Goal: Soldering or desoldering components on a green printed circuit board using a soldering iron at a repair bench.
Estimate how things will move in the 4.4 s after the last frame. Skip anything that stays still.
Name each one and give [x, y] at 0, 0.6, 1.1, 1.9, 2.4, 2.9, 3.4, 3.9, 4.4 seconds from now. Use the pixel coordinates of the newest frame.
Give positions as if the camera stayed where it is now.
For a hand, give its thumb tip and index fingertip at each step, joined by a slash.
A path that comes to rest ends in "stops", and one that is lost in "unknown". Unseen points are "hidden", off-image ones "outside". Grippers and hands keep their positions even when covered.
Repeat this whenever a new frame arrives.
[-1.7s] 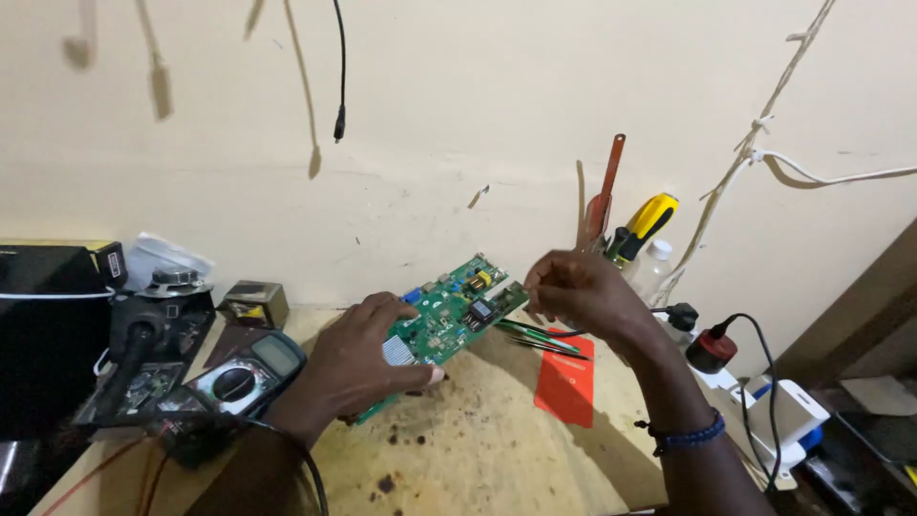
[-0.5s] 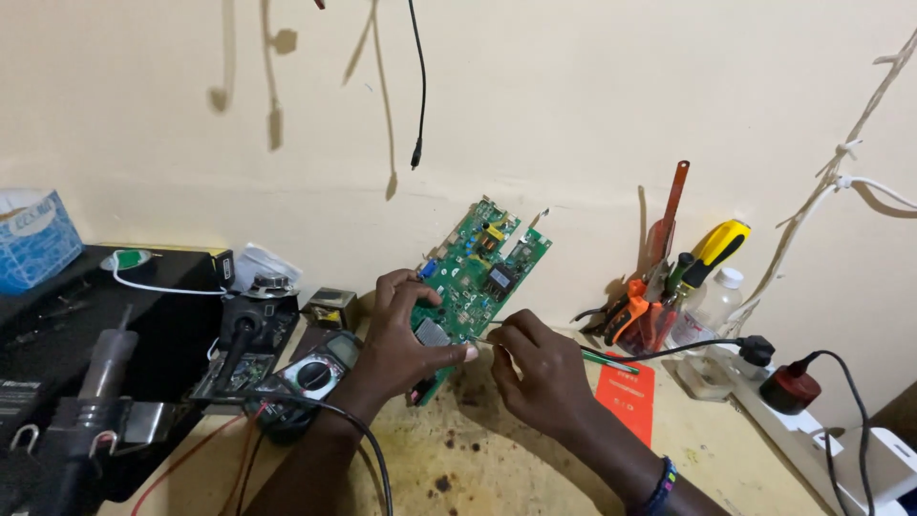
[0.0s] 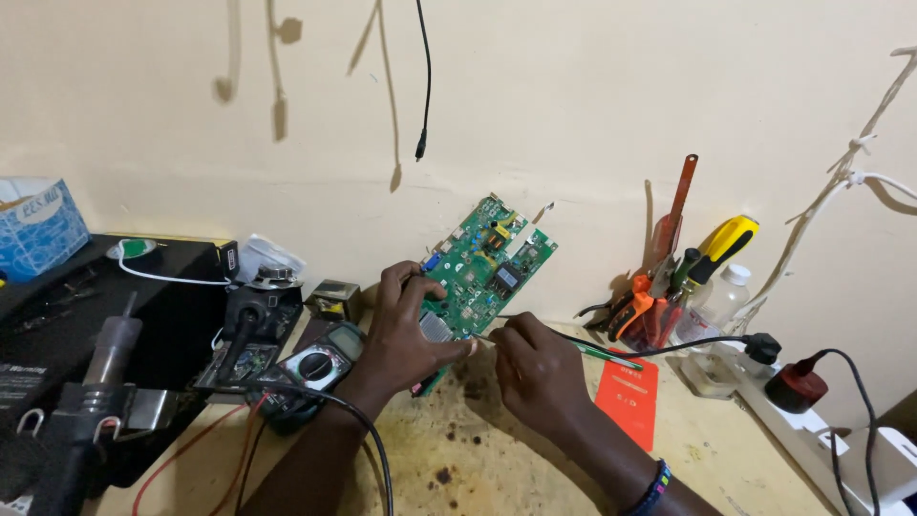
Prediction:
left hand: [473, 345]/[444, 300] [476, 347]/[445, 301] [482, 342]/[447, 299] [485, 345]/[453, 301] [491, 345]/[455, 299] [488, 345]/[457, 299] [494, 353]/[459, 302] stops

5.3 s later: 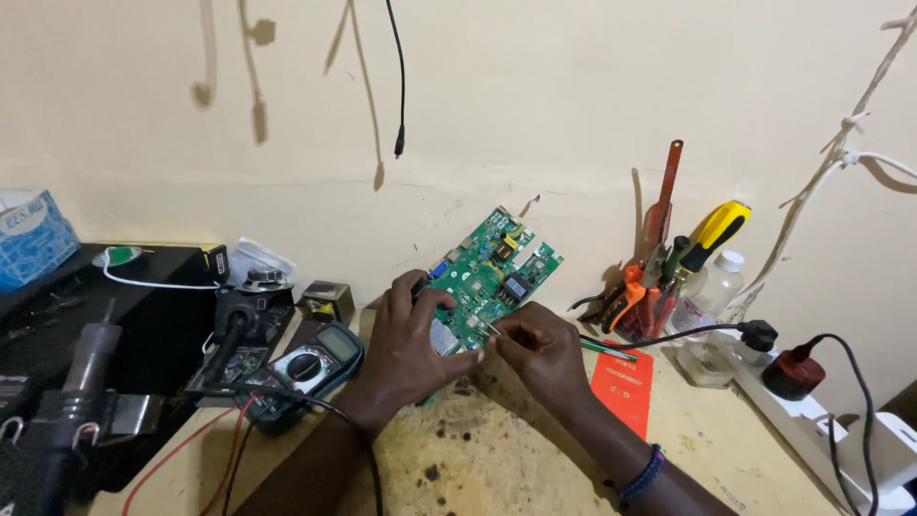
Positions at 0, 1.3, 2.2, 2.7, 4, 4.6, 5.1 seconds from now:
green printed circuit board: [480, 292] [490, 301] [481, 292] [449, 295] [471, 319] [477, 327] [468, 330]
black corded soldering iron: [229, 344] [229, 344] [229, 344] [229, 344] [512, 226] [545, 269] [536, 276]
left hand: [489, 348]/[452, 303] [495, 353]/[460, 302] [463, 312]/[476, 287] [426, 292]/[436, 277] [443, 308]/[448, 294] [443, 315]/[456, 301] [437, 317]/[452, 301]
right hand: [495, 333]/[494, 327] [531, 309]/[508, 295] [499, 288]/[501, 266] [443, 265]/[433, 247] [529, 207]/[511, 210] [549, 255]/[566, 255] [555, 252]/[567, 250]

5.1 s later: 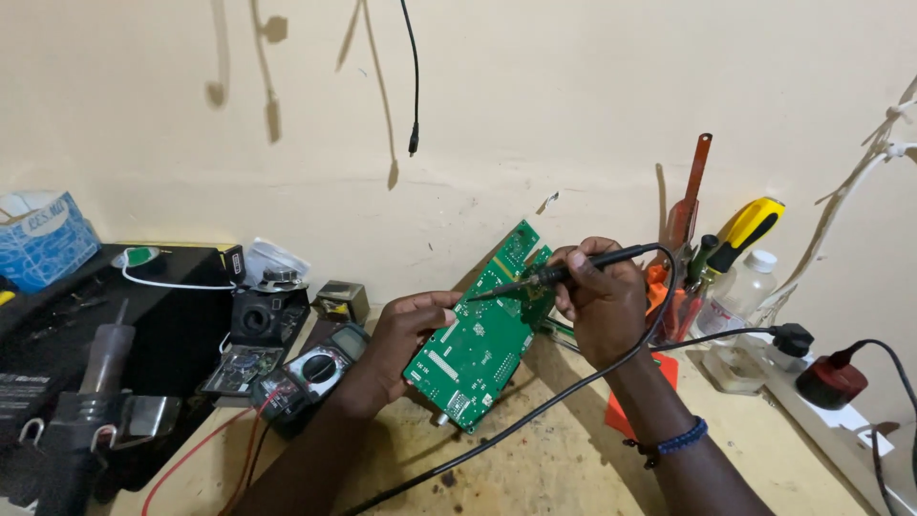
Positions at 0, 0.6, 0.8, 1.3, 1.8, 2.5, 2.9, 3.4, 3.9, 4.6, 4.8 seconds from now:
green printed circuit board: [481, 330] [480, 330] [479, 329] [480, 331] [479, 340] [479, 350] [486, 364] stops
black corded soldering iron: [552, 275] [549, 279] [547, 279] [549, 280] [548, 287] [549, 297] [545, 302] [552, 301] stops
left hand: [450, 317]/[465, 300] [444, 302]/[459, 294] [448, 306]/[461, 297] [452, 303]/[466, 301] [455, 306]/[469, 307] [445, 314]/[464, 308] [455, 330]/[471, 323] [457, 344]/[470, 334] [467, 345]/[476, 334] stops
right hand: [572, 251]/[584, 249] [560, 260]/[572, 260] [557, 260]/[569, 260] [551, 262]/[565, 264] [545, 265]/[560, 274] [550, 275]/[562, 283] [544, 278]/[554, 289] [560, 277]/[569, 289] stops

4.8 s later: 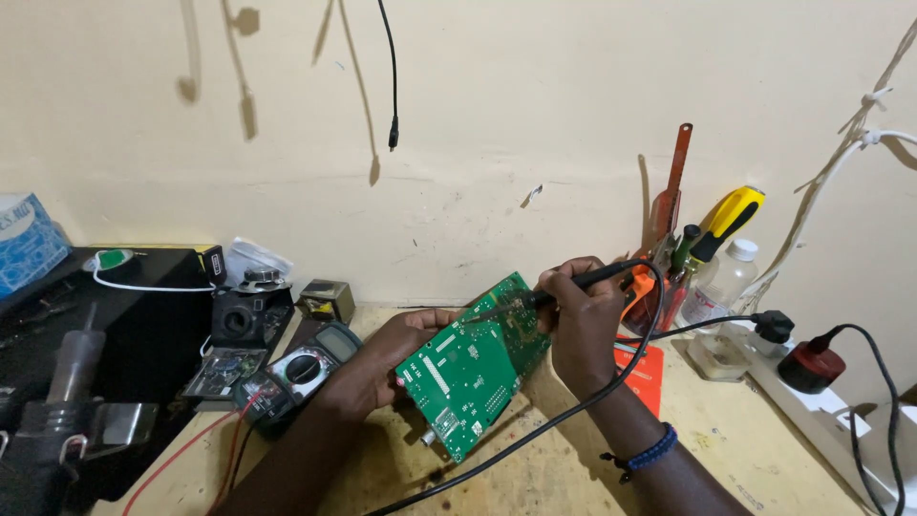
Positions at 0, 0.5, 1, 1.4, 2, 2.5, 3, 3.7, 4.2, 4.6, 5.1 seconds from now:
green printed circuit board: [473, 365] [473, 365] [472, 365] [470, 362] [468, 357] [458, 355] [456, 354] [451, 354] stops
left hand: [458, 338]/[466, 327] [455, 335]/[464, 327] [456, 334]/[463, 326] [455, 329]/[462, 321] [455, 325]/[460, 319] [447, 316]/[455, 310] [446, 317]/[453, 309] [445, 314]/[449, 311] stops

